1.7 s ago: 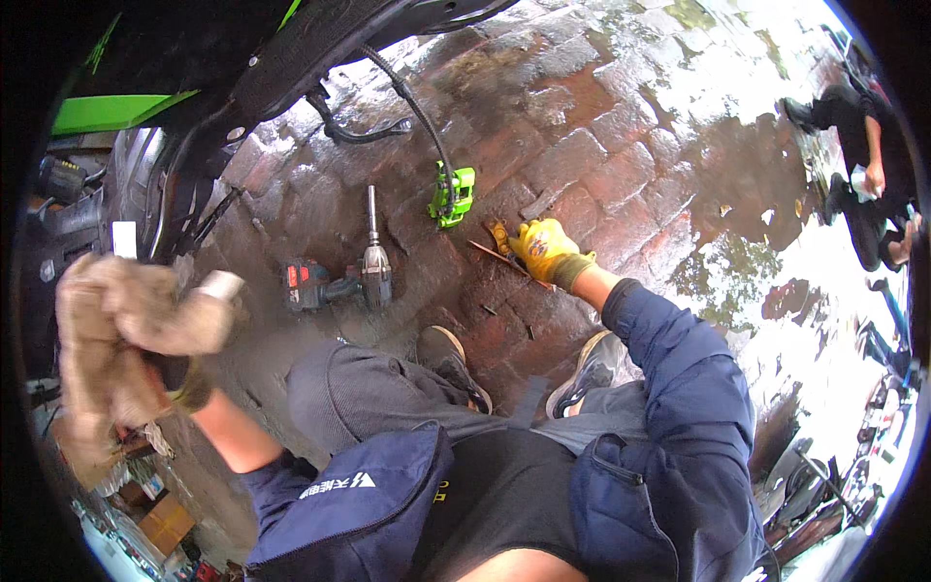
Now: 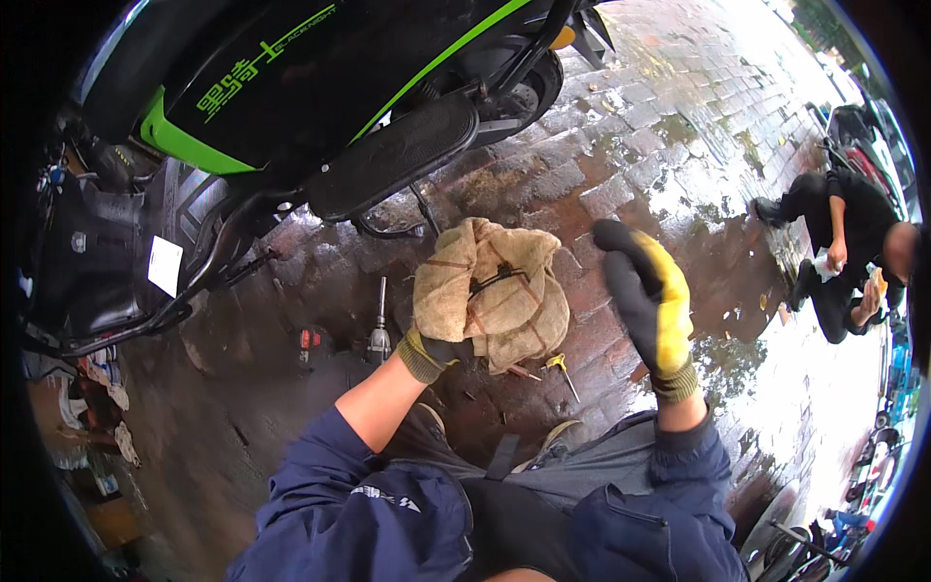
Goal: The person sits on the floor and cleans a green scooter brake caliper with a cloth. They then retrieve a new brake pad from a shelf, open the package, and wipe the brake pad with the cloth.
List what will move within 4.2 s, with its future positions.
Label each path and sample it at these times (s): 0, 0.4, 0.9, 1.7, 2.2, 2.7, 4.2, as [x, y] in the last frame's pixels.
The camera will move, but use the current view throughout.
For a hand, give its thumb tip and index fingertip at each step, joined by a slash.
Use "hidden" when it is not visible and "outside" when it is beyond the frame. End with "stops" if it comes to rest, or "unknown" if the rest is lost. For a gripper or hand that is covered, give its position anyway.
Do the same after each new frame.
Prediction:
beige cloth rag: [492, 291] [499, 270] [512, 261] [517, 272] [504, 275] [531, 288] [517, 279]
small metal spring clip: [496, 278] [504, 254] [505, 231] hidden hidden hidden hidden
left hand: [470, 242]/[491, 234] [479, 236]/[503, 223] [504, 210]/[537, 206] [495, 266]/[515, 249] [471, 270]/[500, 252] [525, 238]/[566, 245] [510, 233]/[549, 253]
right hand: [606, 269]/[612, 226] [585, 284]/[572, 294] [623, 264]/[608, 256] [536, 263]/[552, 243] [523, 254]/[524, 242] [550, 266]/[540, 260] [513, 289]/[514, 269]

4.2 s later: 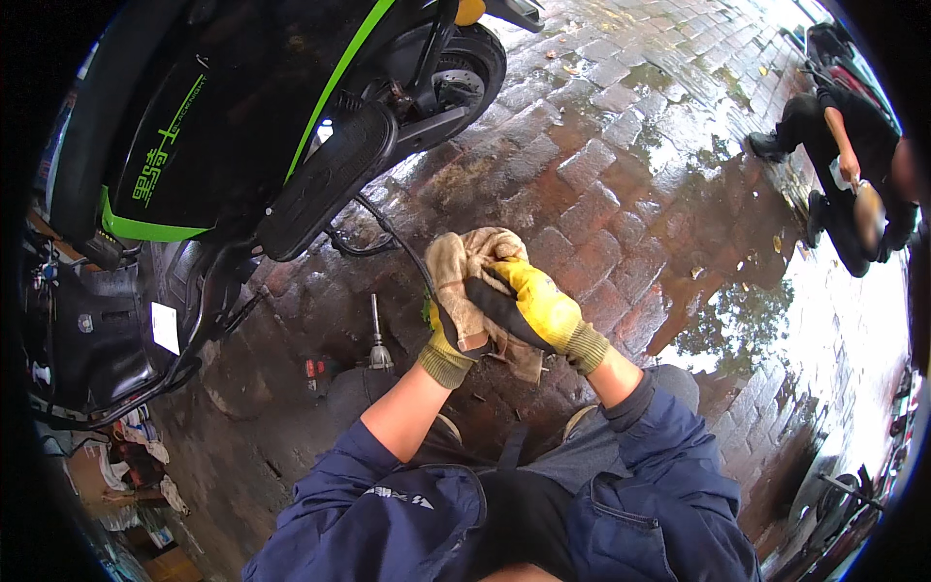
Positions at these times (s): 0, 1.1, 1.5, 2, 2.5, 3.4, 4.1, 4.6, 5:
beige cloth rag: [477, 279] [491, 286] [504, 277] [485, 277] [496, 294] [496, 293] [510, 280] [524, 287] [507, 275]
left hand: [456, 233]/[507, 243] [476, 268]/[494, 246] [476, 277]/[484, 250] [472, 260]/[489, 233] [445, 269]/[457, 230] [462, 263]/[490, 247] [464, 289]/[470, 252] [427, 269]/[448, 256] [434, 270]/[443, 242]
right hand: [474, 290]/[477, 267] [527, 291]/[513, 254] [556, 271]/[547, 237] [558, 271]/[555, 237] [521, 249]/[526, 239] [536, 242]/[523, 246] [587, 223]/[576, 227] [623, 214]/[599, 220] [593, 228]/[584, 215]

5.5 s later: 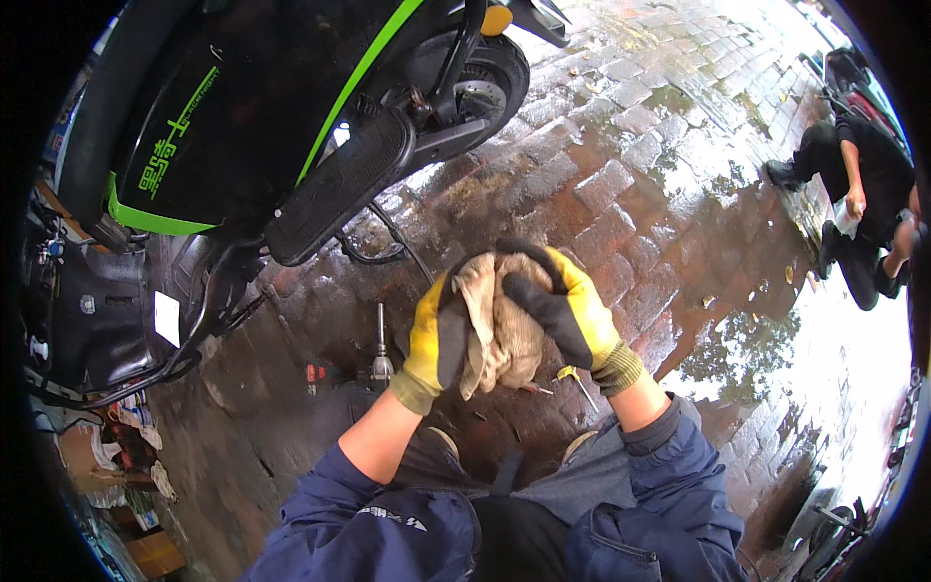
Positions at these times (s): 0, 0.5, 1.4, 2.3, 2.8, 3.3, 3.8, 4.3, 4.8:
beige cloth rag: [502, 320] [499, 345] [509, 349] [515, 337] [494, 327] [495, 337] [497, 322] [488, 320] [501, 332]
left hand: [459, 290]/[477, 261] [470, 300]/[478, 279] [470, 298]/[491, 282] [465, 342]/[488, 275] [457, 299]/[480, 276] [483, 305]/[478, 273] [482, 294]/[474, 255] [454, 277]/[469, 256] [473, 287]/[473, 253]
right hand: [511, 284]/[508, 247] [506, 308]/[515, 250] [508, 309]/[503, 259] [559, 278]/[542, 247] [565, 272]/[550, 254] [517, 305]/[517, 286] [521, 310]/[521, 282] [510, 323]/[503, 305] [528, 316]/[528, 288]

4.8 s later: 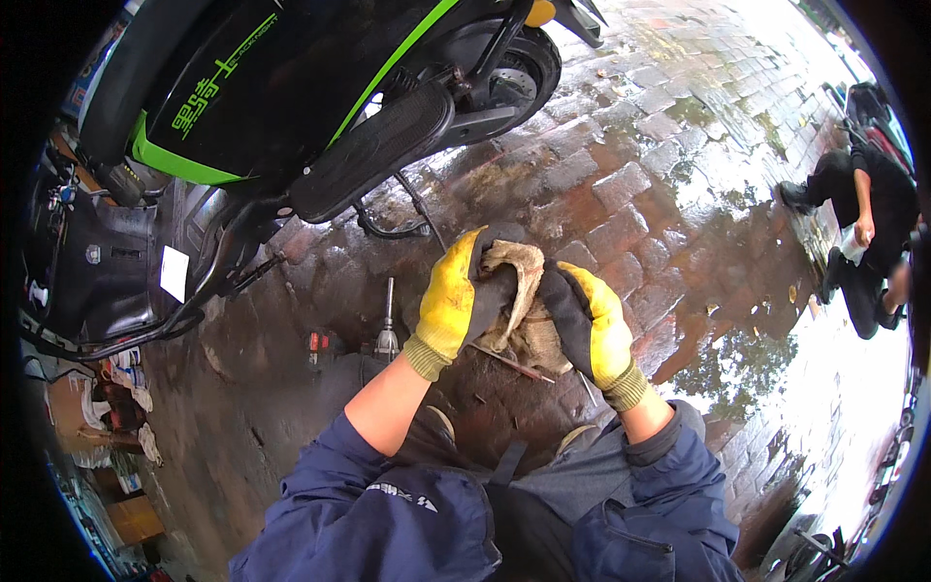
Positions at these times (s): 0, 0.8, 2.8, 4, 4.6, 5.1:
beige cloth rag: [521, 306] [535, 321] [188, 201] stops
small metal spring clip: hidden [559, 255] [546, 302] hidden hidden hidden
red and white package card: [173, 272] [173, 272] [152, 274] [539, 259] [545, 263] [545, 267]
clear plastic blister tray: hidden hidden [149, 280] [526, 256] [523, 262] [519, 263]
pair of new brake pads: hidden hidden [149, 280] [524, 248] [523, 266] hidden
left hand: [495, 261]/[498, 229] [458, 256]/[486, 230] [141, 315]/[143, 291] [484, 255]/[501, 242] [524, 302]/[508, 230] [545, 298]/[519, 227]
right hand: [548, 293]/[549, 267] [591, 263]/[563, 252] [579, 282]/[551, 269] [610, 251]/[595, 298] [573, 261]/[561, 295] [547, 270]/[536, 300]

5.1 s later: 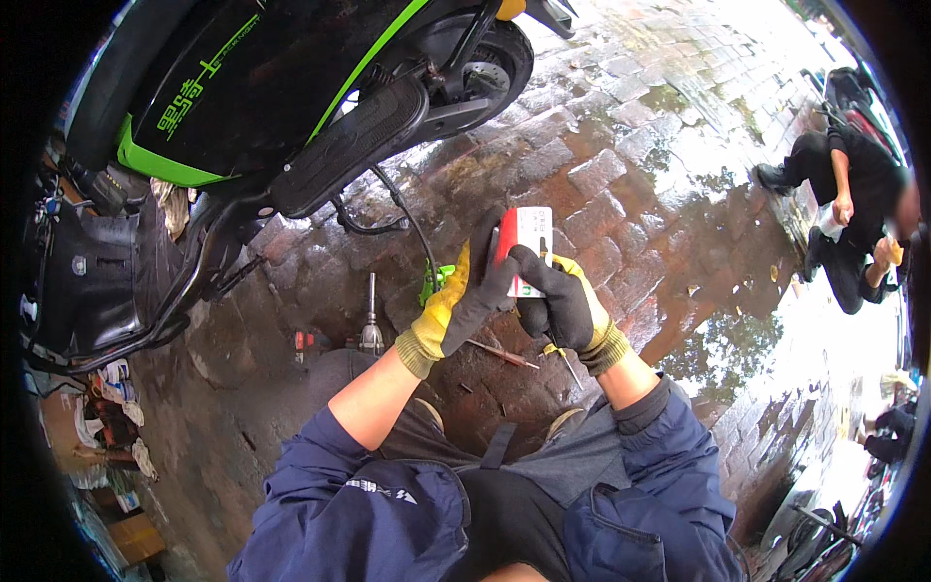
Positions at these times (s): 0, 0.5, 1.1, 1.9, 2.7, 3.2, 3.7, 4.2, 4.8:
red and white package card: [521, 252] [520, 286] [506, 306] [445, 342] [488, 337] [478, 357] [453, 274] [515, 282] [517, 249]
clear plastic blister tray: [495, 247] [497, 277] [487, 284] hidden hidden hidden hidden [485, 305] [488, 256]
left hand: [522, 279]/[493, 213] [524, 309]/[516, 231] [495, 318]/[506, 242] [500, 305]/[520, 263] [481, 303]/[518, 292] [495, 304]/[537, 294] [482, 301]/[484, 257] [519, 324]/[507, 255] [504, 266]/[512, 243]
right hand: [522, 253]/[513, 283] [521, 250]/[498, 259] [520, 247]/[495, 290] [469, 299]/[455, 287] [496, 345]/[489, 338] [489, 364]/[484, 355] [481, 343]/[471, 321] [514, 309]/[520, 309] [532, 306]/[527, 276]

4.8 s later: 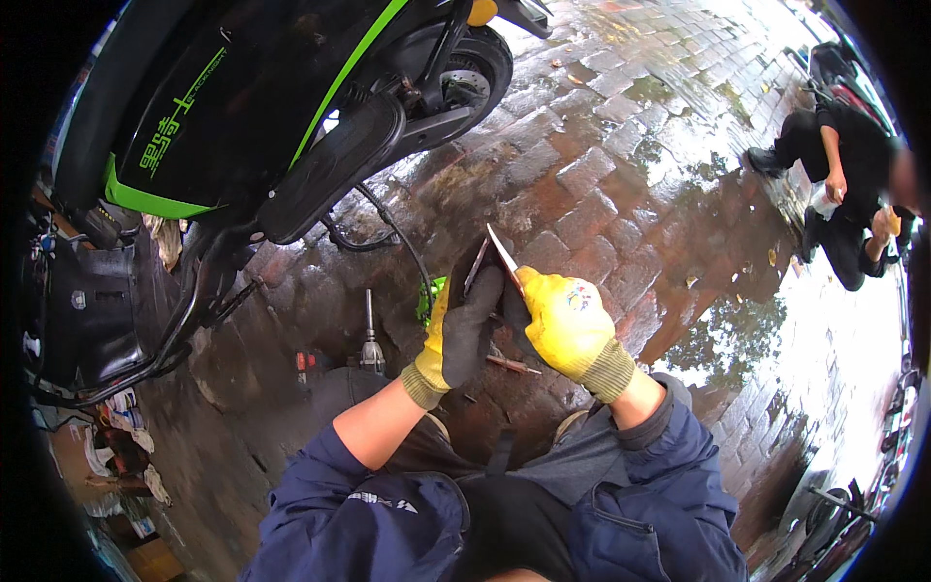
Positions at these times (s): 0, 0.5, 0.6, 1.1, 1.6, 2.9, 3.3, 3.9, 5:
red and white package card: [505, 259] [497, 264] [512, 254] [553, 230] [547, 336] hidden hidden hidden hidden
clear plastic blister tray: [476, 269] [448, 269] [451, 264] [423, 244] [379, 287] [469, 310] [413, 284] hidden [235, 356]
pair of new brake pads: hidden hidden [473, 285] [433, 249] [437, 282] hidden [465, 310] [442, 305] [500, 311]
left hand: [493, 278]/[500, 253] [470, 266]/[475, 246] [453, 254]/[466, 244] [407, 234]/[419, 220] [419, 289]/[413, 266] [455, 315]/[463, 270] [408, 278]/[409, 248] [277, 325]/[282, 295] [505, 314]/[520, 290]
right hand: [525, 315]/[518, 286] [514, 302]/[505, 274] [506, 281]/[507, 268] [577, 220]/[560, 245] [535, 334]/[545, 325] [436, 340]/[432, 279] [465, 308]/[430, 268] [423, 269]/[396, 255] [565, 238]/[552, 243]

